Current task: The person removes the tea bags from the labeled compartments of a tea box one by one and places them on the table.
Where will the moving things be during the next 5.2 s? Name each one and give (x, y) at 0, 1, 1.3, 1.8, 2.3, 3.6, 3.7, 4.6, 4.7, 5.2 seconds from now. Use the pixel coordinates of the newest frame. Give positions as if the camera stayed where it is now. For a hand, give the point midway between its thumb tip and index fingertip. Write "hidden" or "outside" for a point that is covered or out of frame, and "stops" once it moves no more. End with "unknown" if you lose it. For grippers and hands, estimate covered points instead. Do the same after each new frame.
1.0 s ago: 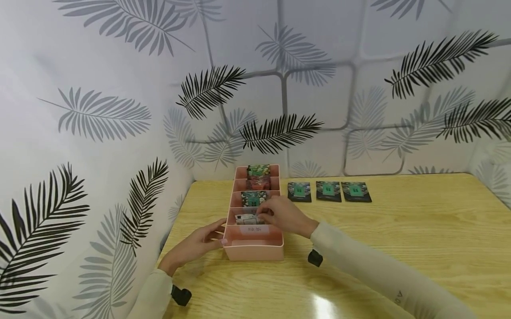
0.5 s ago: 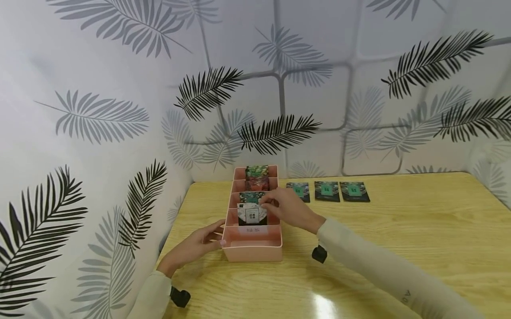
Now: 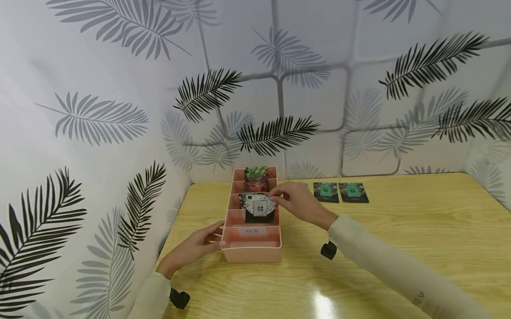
white and black tea bag: (259, 208) (287, 204) (298, 203) (319, 200) (342, 201) (386, 198) (385, 197) (382, 190) stops
right hand: (270, 196) (295, 192) (306, 190) (325, 188) (347, 188) (383, 183) (383, 183) (379, 178) (380, 178) (375, 177)

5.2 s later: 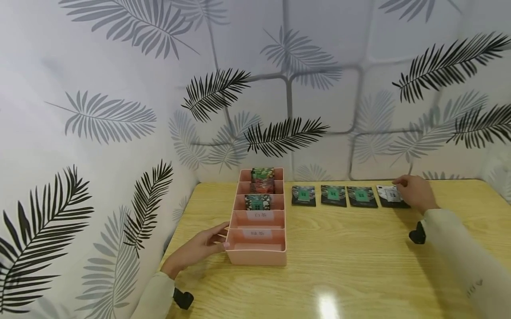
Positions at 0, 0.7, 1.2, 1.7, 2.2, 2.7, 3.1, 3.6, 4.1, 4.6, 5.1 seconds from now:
right hand: (385, 182) (362, 181) (340, 179) (316, 180) (293, 183) (276, 193) (269, 195) (264, 196) (263, 200) (264, 195) (270, 188)

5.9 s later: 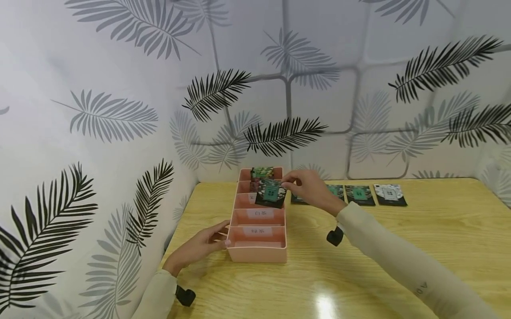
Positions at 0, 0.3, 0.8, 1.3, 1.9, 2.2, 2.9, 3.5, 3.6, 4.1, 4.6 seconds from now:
teal floral tea bag: (271, 193) (278, 194) (292, 197) (306, 203) (311, 215) (308, 216) (307, 216) (302, 215) stops
right hand: (280, 183) (287, 184) (301, 188) (314, 192) (316, 202) (312, 202) (310, 202) (311, 200) (312, 199) (307, 192) (292, 186)

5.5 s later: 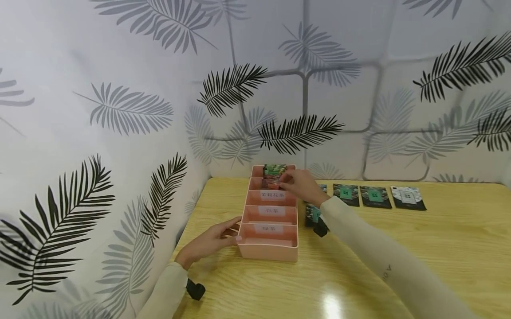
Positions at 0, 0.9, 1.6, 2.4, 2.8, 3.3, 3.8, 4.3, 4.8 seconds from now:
red and black tea bag: (271, 183) (271, 183) (271, 183) (278, 181) (286, 179) (295, 185) (310, 194) (324, 202) (343, 214)
right hand: (279, 182) (279, 181) (278, 181) (287, 173) (296, 172) (305, 177) (318, 185) (331, 191) (348, 201)

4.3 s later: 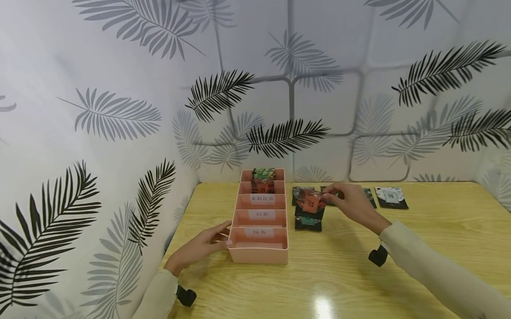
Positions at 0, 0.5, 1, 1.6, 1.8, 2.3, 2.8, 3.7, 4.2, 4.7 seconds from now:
red and black tea bag: (311, 203) (336, 213) (355, 222) (348, 219) (345, 216) (341, 218) (335, 213) stops
right hand: (319, 192) (335, 202) (347, 208) (343, 204) (342, 203) (339, 205) (342, 199) (313, 187) (291, 181) (275, 178)

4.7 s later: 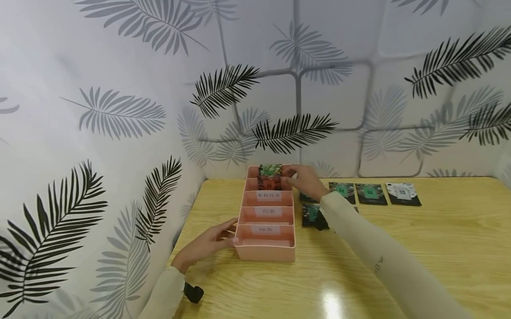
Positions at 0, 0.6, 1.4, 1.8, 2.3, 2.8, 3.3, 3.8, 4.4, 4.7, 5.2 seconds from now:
red and black tea bag: (269, 183) (269, 183) (272, 182) (273, 179) (275, 177) (283, 178) (293, 181) (310, 184) (331, 191) (343, 195) (360, 203)
right hand: (282, 175) (277, 180) (277, 176) (278, 172) (282, 169) (291, 171) (301, 174) (317, 177) (337, 183) (348, 187) (366, 194)

